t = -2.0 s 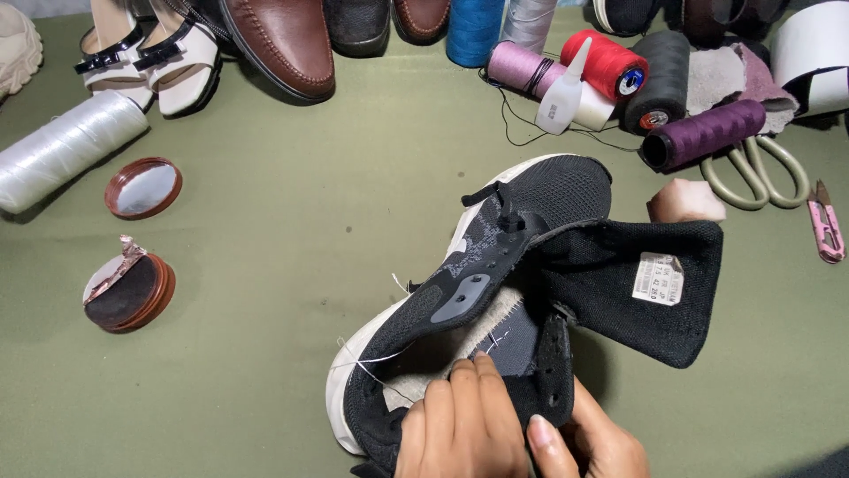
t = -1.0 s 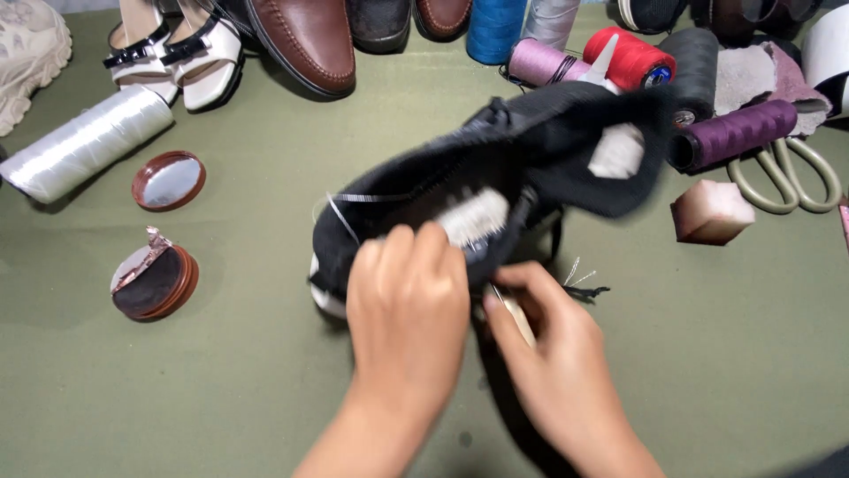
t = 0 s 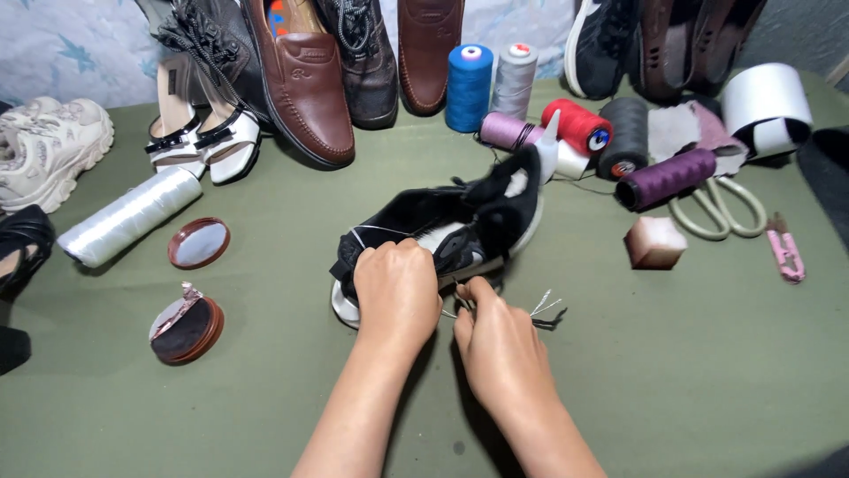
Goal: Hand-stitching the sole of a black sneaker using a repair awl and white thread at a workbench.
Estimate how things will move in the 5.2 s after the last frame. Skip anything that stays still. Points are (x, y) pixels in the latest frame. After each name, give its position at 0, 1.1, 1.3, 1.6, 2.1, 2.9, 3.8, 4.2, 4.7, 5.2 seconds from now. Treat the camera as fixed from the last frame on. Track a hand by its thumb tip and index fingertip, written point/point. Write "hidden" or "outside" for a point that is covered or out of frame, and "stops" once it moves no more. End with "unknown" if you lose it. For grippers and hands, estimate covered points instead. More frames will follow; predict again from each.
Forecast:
black sneaker with white sole: (444, 239) (448, 280) (444, 278) (444, 276) (437, 273) stops
wooden-handled repair awl: (467, 305) (491, 352) (496, 345) (529, 343) (507, 353) (511, 334) (514, 340) (521, 325) (526, 329) (530, 337)
white stitching thread: (365, 234) (452, 312) (458, 315) (472, 314) (472, 311) (481, 314) (480, 315) (479, 317) (475, 317) (472, 315)
left hand: (415, 293)/(418, 292) (426, 311)/(397, 286) (424, 311)/(408, 285) (419, 307)/(407, 285) (418, 303)/(417, 282) (418, 307)/(418, 274) (420, 310)/(421, 273) stops
right hand: (470, 318)/(464, 306) (487, 354)/(469, 351) (496, 350)/(477, 339) (518, 350)/(495, 322) (492, 360)/(479, 333) (498, 348)/(487, 318) (498, 351)/(493, 320) (488, 320)/(482, 291) (495, 322)/(487, 294) (505, 332)/(496, 308)

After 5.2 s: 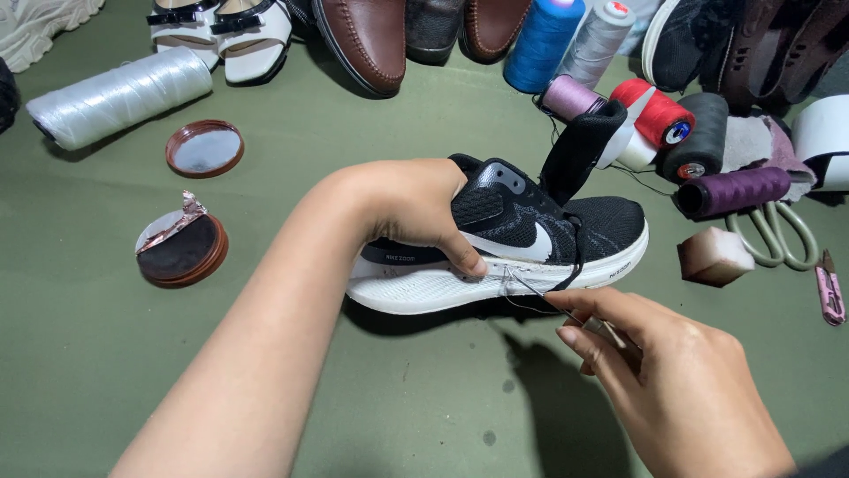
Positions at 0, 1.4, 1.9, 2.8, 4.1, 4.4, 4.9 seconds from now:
black sneaker with white sole: (499, 242) (498, 239) (560, 253) (542, 257) (537, 255) (528, 259) (521, 257)
wooden-handled repair awl: (597, 328) (565, 385) (717, 361) (703, 345) (600, 365) (594, 372) (579, 381)
white stitching thread: (511, 289) (490, 310) (575, 264) (575, 264) (540, 323) (537, 317) (530, 322)
left hand: (477, 278)/(474, 232) (475, 274)/(470, 238) (572, 266)/(549, 246) (550, 272)/(509, 262) (524, 261)/(453, 303) (448, 233)/(464, 272) (478, 275)/(484, 286)
right hand: (567, 317)/(558, 287) (558, 406)/(529, 375) (654, 324)/(646, 297) (626, 304)/(639, 272) (551, 348)/(543, 350) (551, 353)/(545, 355) (546, 354)/(543, 368)

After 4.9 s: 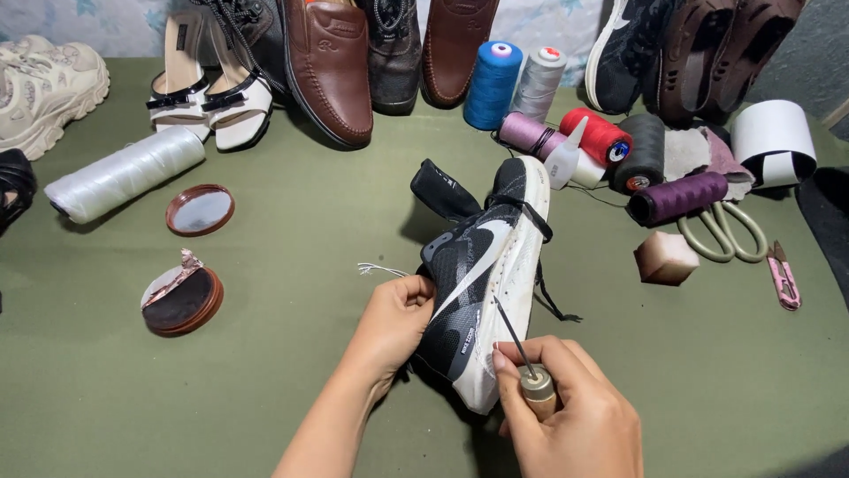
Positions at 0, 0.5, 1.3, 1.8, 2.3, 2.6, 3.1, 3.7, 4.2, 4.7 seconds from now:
black sneaker with white sole: (484, 276) (481, 276) (482, 277) (478, 278) (484, 276) (488, 272) (468, 260) (472, 266) (475, 270) (477, 273)
wooden-handled repair awl: (535, 381) (528, 378) (542, 384) (622, 391) (628, 390) (622, 381) (554, 361) (528, 351) (527, 349) (516, 334)
white stitching thread: (495, 335) (491, 334) (495, 343) (546, 326) (507, 298) stops
left hand: (448, 297)/(453, 306) (447, 307)/(451, 313) (430, 299)/(430, 313) (279, 406)/(259, 369) (494, 289)/(462, 287) (479, 289)/(464, 268) (456, 264)/(441, 270) (459, 279)/(437, 279) (465, 287)/(426, 284) (466, 292)/(423, 286)
right hand: (504, 360)/(503, 373) (501, 357)/(503, 375) (514, 364)/(506, 381) (563, 380)/(547, 356) (590, 392)/(602, 341) (597, 392)/(592, 338) (541, 376)/(530, 334) (524, 362)/(515, 320) (524, 357)/(514, 317) (527, 362)/(509, 328)

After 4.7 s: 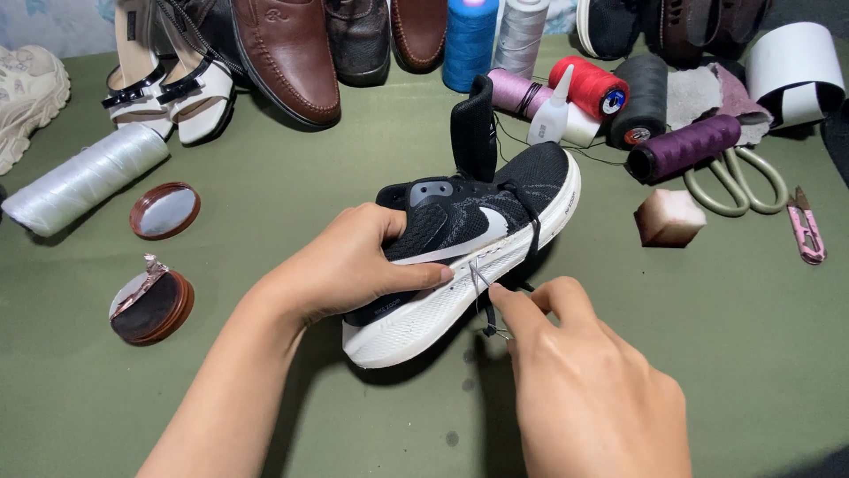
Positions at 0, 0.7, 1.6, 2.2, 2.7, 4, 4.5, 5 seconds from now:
black sneaker with white sole: (462, 254) (466, 258) (484, 267) (484, 267) (498, 286) (466, 282) (460, 259) (435, 247)
wooden-handled repair awl: (501, 319) hidden (537, 334) hidden hidden hidden hidden (489, 334)
white stitching thread: (476, 292) (476, 292) (476, 292) (394, 308) (387, 380) (372, 314) (426, 300) (364, 233)
left hand: (447, 276)/(398, 274) (453, 285)/(405, 278) (472, 326)/(417, 303) (494, 351)/(498, 385) (489, 366)/(490, 362) (477, 365)/(474, 381) (452, 330)/(455, 371) (413, 292)/(423, 318)
right hand: (513, 349)/(495, 312) (536, 346)/(505, 319) (530, 346)/(517, 311) (564, 377)/(574, 323) (577, 396)/(596, 350) (536, 384)/(528, 353) (515, 366)/(511, 327) (485, 337)/(480, 294)

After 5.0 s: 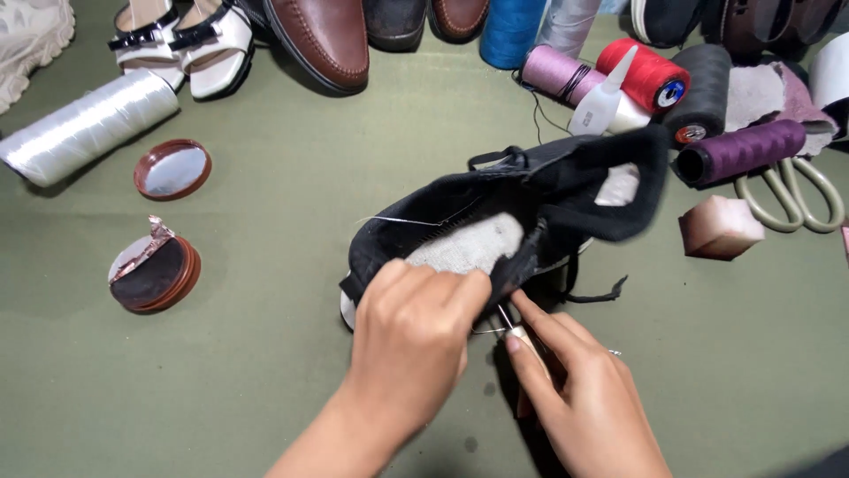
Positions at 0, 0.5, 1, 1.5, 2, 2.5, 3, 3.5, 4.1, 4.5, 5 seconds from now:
black sneaker with white sole: (471, 239) (486, 226) (490, 233) (494, 239) (495, 266) (496, 272) (493, 272) stops
wooden-handled repair awl: (517, 337) (511, 330) (525, 351) (521, 363) (600, 356) (578, 383) (537, 387) (530, 382) (517, 371) (521, 374) (530, 353)
white stitching thread: (411, 222) (481, 307) (489, 304) (483, 305) (523, 327) (504, 320) (499, 319) (497, 317) (503, 316) stops
left hand: (449, 289)/(458, 319) (468, 280)/(457, 262) (465, 281)/(458, 262) (462, 279)/(447, 247) (465, 283)/(457, 243) (468, 294)/(453, 259) (468, 296)/(453, 258) (470, 297)/(456, 254) (471, 296)/(448, 257) (472, 298)/(452, 253) (470, 297)/(457, 243)
right hand: (514, 341)/(509, 293) (505, 342)/(498, 293) (515, 352)/(499, 310) (516, 371)/(493, 324) (593, 372)/(564, 329) (572, 390)/(549, 354) (534, 386)/(516, 352) (531, 385)/(511, 347) (529, 377)/(534, 310) (534, 378)/(543, 307) (532, 354)/(538, 292)

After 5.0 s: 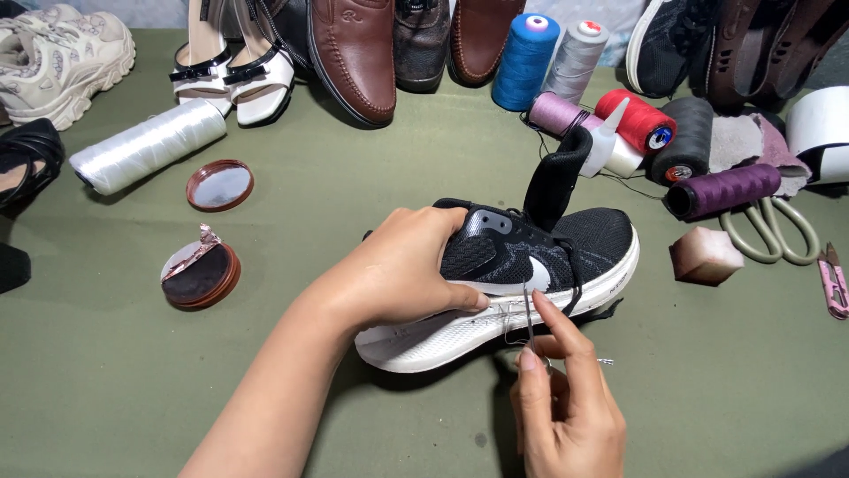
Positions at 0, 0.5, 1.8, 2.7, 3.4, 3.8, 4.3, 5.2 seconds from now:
wooden-handled repair awl: (533, 356) (549, 380) (563, 386) (566, 382) (548, 389) (565, 389) (577, 404) (576, 403)
white stitching thread: (512, 325) (513, 324) (519, 327) (533, 325) (511, 334) (522, 339) stops
left hand: (481, 305)/(470, 258) (480, 303)/(472, 258) (481, 307)/(471, 260) (482, 306)/(462, 265) (483, 307)/(467, 265) (483, 309)/(467, 264) (483, 310)/(471, 266) (486, 314)/(459, 272)
right hand: (535, 357)/(541, 303) (541, 379)/(527, 328) (546, 374)/(544, 335) (555, 375)/(560, 327) (535, 382)/(535, 331) (549, 381)/(546, 337) (567, 392)/(553, 368) (568, 390)/(550, 367)

